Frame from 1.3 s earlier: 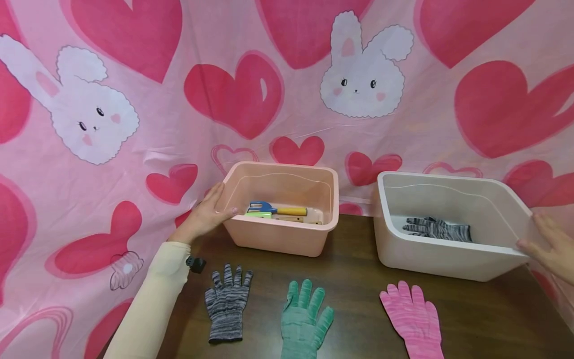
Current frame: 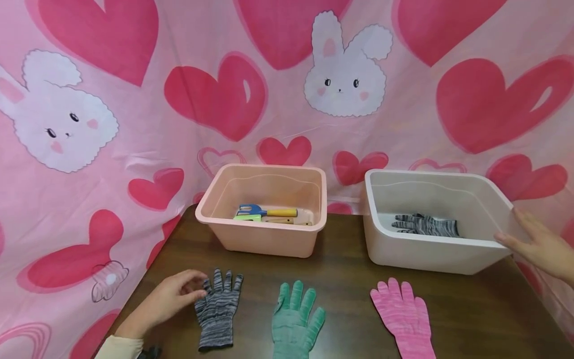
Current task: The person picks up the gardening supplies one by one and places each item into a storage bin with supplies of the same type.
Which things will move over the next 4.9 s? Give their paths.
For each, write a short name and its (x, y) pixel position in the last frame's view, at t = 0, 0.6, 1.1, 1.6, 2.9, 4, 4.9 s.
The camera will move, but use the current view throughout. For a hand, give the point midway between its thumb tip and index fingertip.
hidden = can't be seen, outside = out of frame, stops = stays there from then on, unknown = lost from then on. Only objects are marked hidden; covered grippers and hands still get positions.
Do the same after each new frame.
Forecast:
gray striped knit glove: (218, 309) (226, 304) (230, 304) (238, 306) (250, 290) (323, 239) (371, 193)
left hand: (205, 290) (210, 306) (212, 301) (223, 302) (246, 290) (321, 231) (370, 185)

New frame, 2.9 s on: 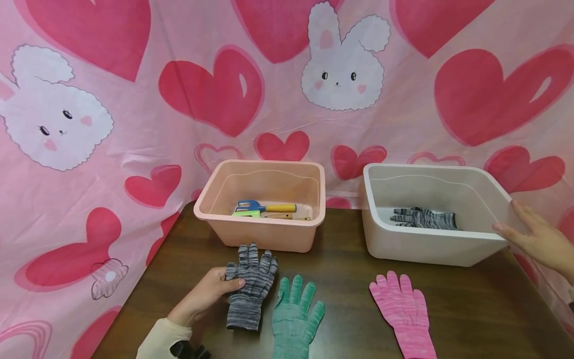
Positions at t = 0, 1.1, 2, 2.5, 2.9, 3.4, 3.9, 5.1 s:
gray striped knit glove: (250, 285) (321, 234) (370, 187) (391, 186) (400, 188) (403, 186) (407, 216) (407, 216)
left hand: (246, 285) (320, 226) (368, 179) (392, 177) (401, 178) (405, 177) (396, 173) (294, 308)

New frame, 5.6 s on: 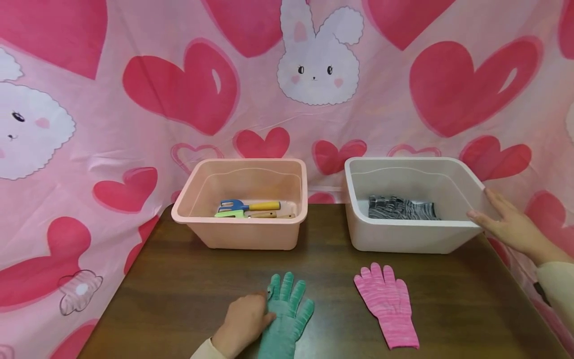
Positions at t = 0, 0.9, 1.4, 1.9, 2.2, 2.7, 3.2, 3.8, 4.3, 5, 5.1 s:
green knit glove: (285, 316) (287, 308) (296, 300) (315, 284) (336, 262) (359, 228) (379, 196) (379, 194) (379, 192) (375, 193) (374, 194)
left hand: (269, 319) (283, 305) (294, 293) (312, 274) (332, 252) (354, 212) (375, 180) (377, 176) (370, 176) stops

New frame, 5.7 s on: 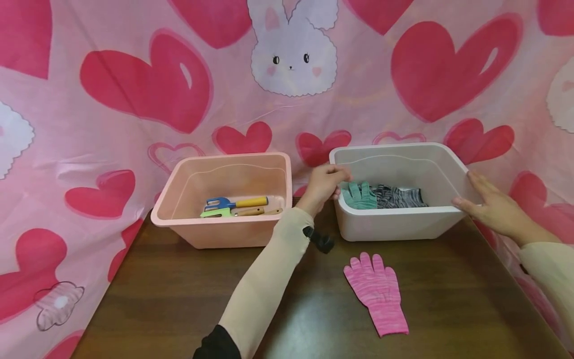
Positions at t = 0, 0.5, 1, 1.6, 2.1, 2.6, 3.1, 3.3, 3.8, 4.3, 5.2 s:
pink knit glove: (377, 289) (377, 289) (377, 289) (376, 291) (378, 291) (377, 288) (377, 282) (376, 282) (382, 276) (388, 257) (403, 202)
left hand: (353, 173) (366, 241) (375, 302) (346, 286) (356, 279) (365, 280) (367, 274) (368, 273) (374, 267) (379, 253) (392, 192)

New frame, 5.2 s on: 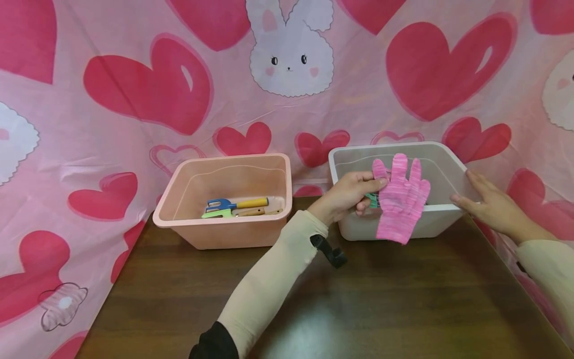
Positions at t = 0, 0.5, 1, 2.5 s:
pink knit glove: (401, 197) (388, 174) (378, 168) (364, 195)
left hand: (389, 187) (379, 158) (370, 152) unknown

